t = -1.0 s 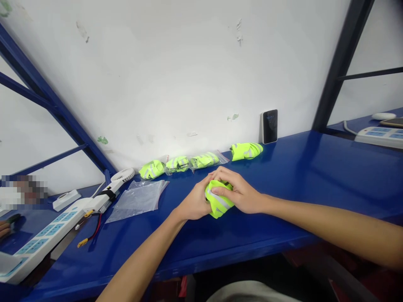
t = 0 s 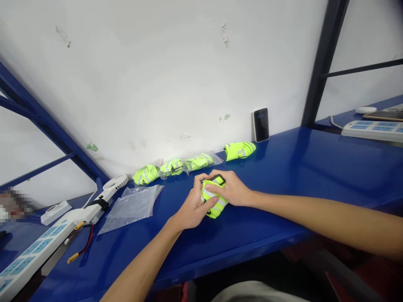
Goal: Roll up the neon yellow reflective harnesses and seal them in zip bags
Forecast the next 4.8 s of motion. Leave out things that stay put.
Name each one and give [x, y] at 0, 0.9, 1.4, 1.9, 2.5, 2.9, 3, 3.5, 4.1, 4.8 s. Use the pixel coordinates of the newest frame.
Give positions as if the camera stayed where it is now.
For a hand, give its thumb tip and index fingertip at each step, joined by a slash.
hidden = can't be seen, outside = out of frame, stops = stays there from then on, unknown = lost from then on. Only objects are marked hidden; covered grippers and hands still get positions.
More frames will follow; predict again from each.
neon yellow reflective harness: [214, 196] [221, 185] [222, 184] [226, 158] [219, 183] [218, 170] [215, 174] [202, 174] [191, 187] [194, 184]
clear zip bag: [131, 208] [131, 208] [141, 202] [206, 184] [221, 186] [217, 176] [220, 174] [205, 174] [190, 187] [191, 181]
left hand: [217, 196]/[210, 179] [183, 205]/[183, 176] [157, 211]/[160, 179] [216, 197]/[211, 162] [223, 184]/[219, 162] [222, 188]/[213, 161] [221, 185]/[213, 162] [204, 182]/[199, 170] [206, 188]/[212, 182] [193, 169]/[192, 171]
right hand: [207, 185]/[206, 183] [214, 168]/[219, 174] [214, 166]/[220, 173] [228, 134]/[231, 146] [214, 166]/[217, 172] [218, 154]/[221, 162] [216, 159]/[218, 165] [213, 179]/[208, 170] [211, 198]/[203, 199] [214, 188]/[204, 190]

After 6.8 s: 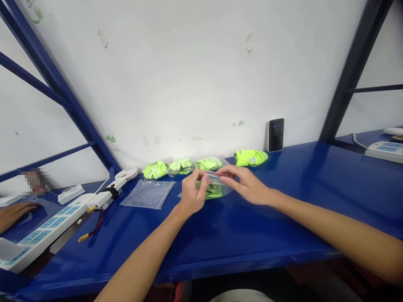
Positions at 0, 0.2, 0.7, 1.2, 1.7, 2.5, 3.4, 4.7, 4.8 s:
neon yellow reflective harness: [210, 190] [212, 191] [213, 191] [212, 193] [211, 194] [209, 195] [211, 191] [202, 183] [201, 183]
clear zip bag: [210, 186] [212, 188] [213, 188] [213, 190] [211, 192] [209, 192] [212, 189] [204, 180] [203, 180]
left hand: [207, 177]/[209, 180] [207, 177]/[209, 181] [207, 178]/[209, 183] [208, 180]/[209, 186] [214, 184]/[214, 189] [217, 188]/[219, 188] [210, 183]/[211, 186] [187, 168]/[189, 170] [187, 168]/[189, 170]
right hand: [222, 177]/[218, 180] [220, 178]/[218, 182] [222, 179]/[217, 182] [222, 181]/[218, 185] [220, 186]/[218, 185] [221, 187]/[222, 190] [219, 184]/[221, 187] [221, 177]/[229, 181] [221, 177]/[230, 181]

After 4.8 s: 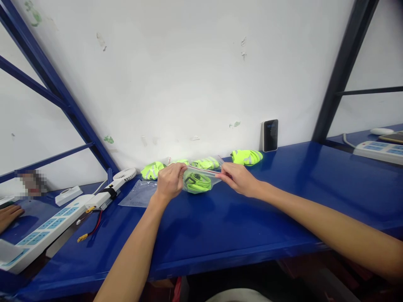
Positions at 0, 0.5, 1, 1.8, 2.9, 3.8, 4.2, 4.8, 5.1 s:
neon yellow reflective harness: [198, 182] [207, 194] [216, 198] [176, 168] [182, 166] [187, 155] stops
clear zip bag: [200, 180] [214, 194] [225, 200] [180, 165] [187, 163] [188, 154] stops
neon yellow reflective harness: [247, 157] [247, 157] [244, 157] [218, 189] [211, 198] [211, 207] [219, 193] [221, 199] [220, 204]
left hand: [185, 168]/[186, 170] [205, 190]/[206, 171] [214, 217]/[231, 193] [199, 180]/[210, 179] [180, 172]/[186, 158] [202, 192]/[207, 188] [200, 186]/[198, 193] [210, 193]/[213, 176] [205, 183]/[206, 168]
right hand: [218, 176]/[226, 180] [240, 151]/[240, 159] [237, 153]/[238, 152] [216, 181]/[212, 178] [223, 198]/[213, 180] [220, 229]/[210, 210] [241, 173]/[226, 168] [233, 193]/[214, 175] [222, 187]/[213, 172]

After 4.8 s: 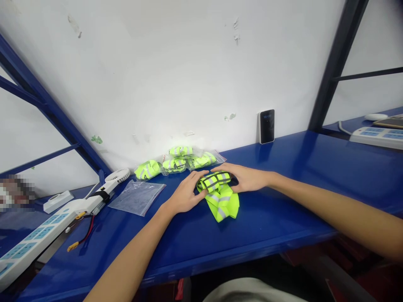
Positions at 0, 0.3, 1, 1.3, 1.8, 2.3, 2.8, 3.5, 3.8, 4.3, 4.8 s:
neon yellow reflective harness: [219, 195] [218, 200] [221, 216] [220, 221] [227, 225] [222, 227] [220, 230] [222, 232] stops
left hand: [206, 190]/[210, 172] [201, 179]/[202, 164] [197, 174]/[196, 166] [196, 172]/[197, 166] [210, 183]/[198, 159] [201, 173]/[203, 174] [203, 171]/[208, 180] [205, 180]/[208, 176] [207, 181]/[210, 178] [204, 178]/[209, 172] [208, 180]/[212, 173]
right hand: [230, 188]/[211, 170] [219, 183]/[209, 168] [216, 177]/[207, 178] [219, 185]/[211, 160] [219, 166]/[214, 165] [215, 181]/[209, 179] [215, 185]/[209, 181] [215, 183]/[209, 181] [213, 182]/[207, 176] [218, 181]/[208, 178] [221, 181]/[212, 182]

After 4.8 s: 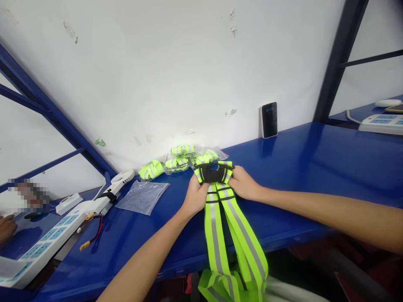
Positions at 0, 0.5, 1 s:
right hand: [223, 179]/[215, 179] [217, 180]/[207, 177] [213, 182]/[205, 176]

